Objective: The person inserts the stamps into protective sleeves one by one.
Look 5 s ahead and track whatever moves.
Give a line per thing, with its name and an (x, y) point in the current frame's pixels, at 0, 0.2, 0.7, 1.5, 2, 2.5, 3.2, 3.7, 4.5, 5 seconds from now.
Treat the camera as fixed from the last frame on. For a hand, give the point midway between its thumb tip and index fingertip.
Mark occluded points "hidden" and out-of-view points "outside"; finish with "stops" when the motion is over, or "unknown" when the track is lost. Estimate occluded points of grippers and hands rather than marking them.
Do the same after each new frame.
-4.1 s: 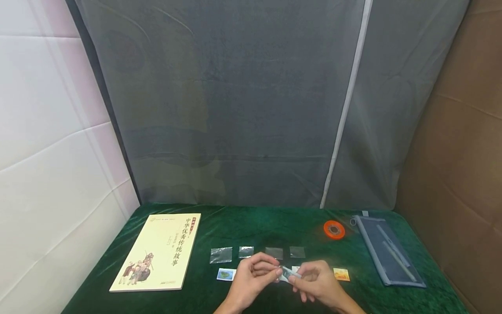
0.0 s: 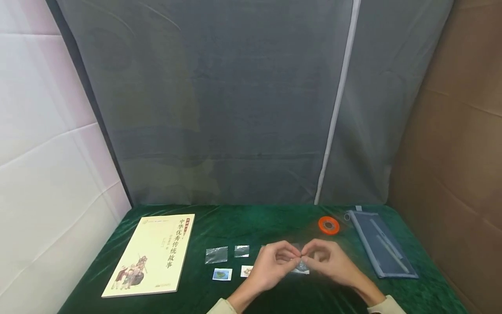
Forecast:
blue-gray stamp: (300, 267) (307, 266) (315, 268) (315, 269) (314, 269) (314, 268) (312, 268) hidden hidden hidden
clear plastic sleeve: (300, 267) (307, 266) (314, 268) (315, 269) (314, 269) (314, 268) (312, 268) hidden hidden hidden
clear plastic sleeve: (293, 249) (293, 249) (293, 249) (293, 249) (293, 249) (293, 249) (293, 249) (293, 249) (292, 250) (280, 248)
left hand: (290, 256) (294, 256) (296, 260) (295, 262) (294, 264) (296, 265) (283, 250) (278, 243) (280, 243) (272, 245)
right hand: (292, 256) (299, 255) (303, 258) (302, 263) (301, 262) (301, 264) (296, 259) (282, 267) (282, 264) (278, 261)

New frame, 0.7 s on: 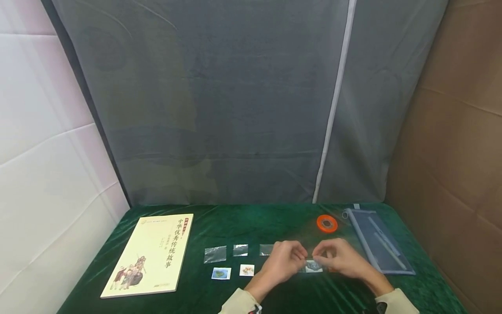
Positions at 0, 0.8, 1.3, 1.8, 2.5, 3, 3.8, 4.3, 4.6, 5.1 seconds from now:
white stamp with blue-green edge: hidden hidden hidden hidden (291, 266) (291, 266) (291, 265) (288, 261) (281, 264) (283, 259)
clear plastic sleeve: (292, 247) (292, 247) (292, 247) (292, 247) (292, 247) (292, 247) (290, 248) (279, 247) (270, 257) (267, 260)
left hand: (294, 258) (294, 260) (293, 263) (295, 264) (281, 248) (277, 242) (278, 242) (271, 243) (260, 252) (258, 262)
right hand: (302, 256) (301, 261) (300, 261) (300, 262) (294, 258) (280, 266) (281, 262) (277, 259) (270, 262) (273, 257)

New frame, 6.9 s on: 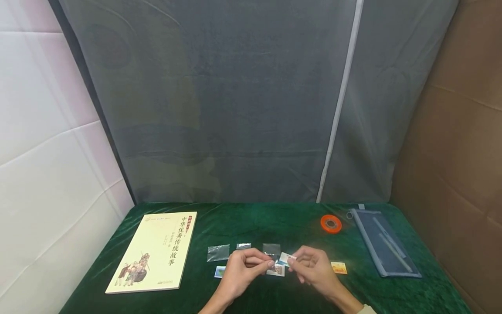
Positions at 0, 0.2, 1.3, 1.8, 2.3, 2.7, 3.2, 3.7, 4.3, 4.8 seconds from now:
white stamp with blue-green edge: (287, 260) (284, 263) (284, 266) (283, 265) (281, 265) (280, 268) (279, 269) (281, 272) (284, 271) (293, 264)
clear plastic sleeve: (272, 263) (272, 263) (275, 266) (277, 265) (278, 265) (278, 268) (278, 269) (280, 272) (284, 271) (292, 264)
left hand: (262, 261) (262, 261) (265, 263) (265, 262) (265, 263) (267, 265) (268, 265) (269, 268) (272, 266) (281, 256)

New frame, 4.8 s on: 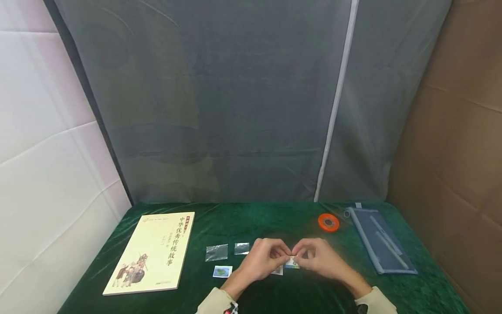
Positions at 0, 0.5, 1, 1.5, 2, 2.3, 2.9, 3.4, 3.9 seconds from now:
left hand: (279, 255) (278, 257) (279, 260) (278, 258) (268, 249) (262, 244) stops
right hand: (282, 256) (280, 257) (282, 259) (281, 259) (284, 255) (280, 256) (260, 270) (260, 268) (259, 272)

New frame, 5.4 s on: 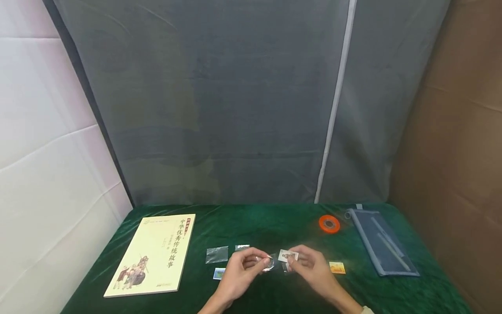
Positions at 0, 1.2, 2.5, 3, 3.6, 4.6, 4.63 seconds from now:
right hand: (277, 256) (280, 264) (277, 268) (280, 266) (279, 266) stops

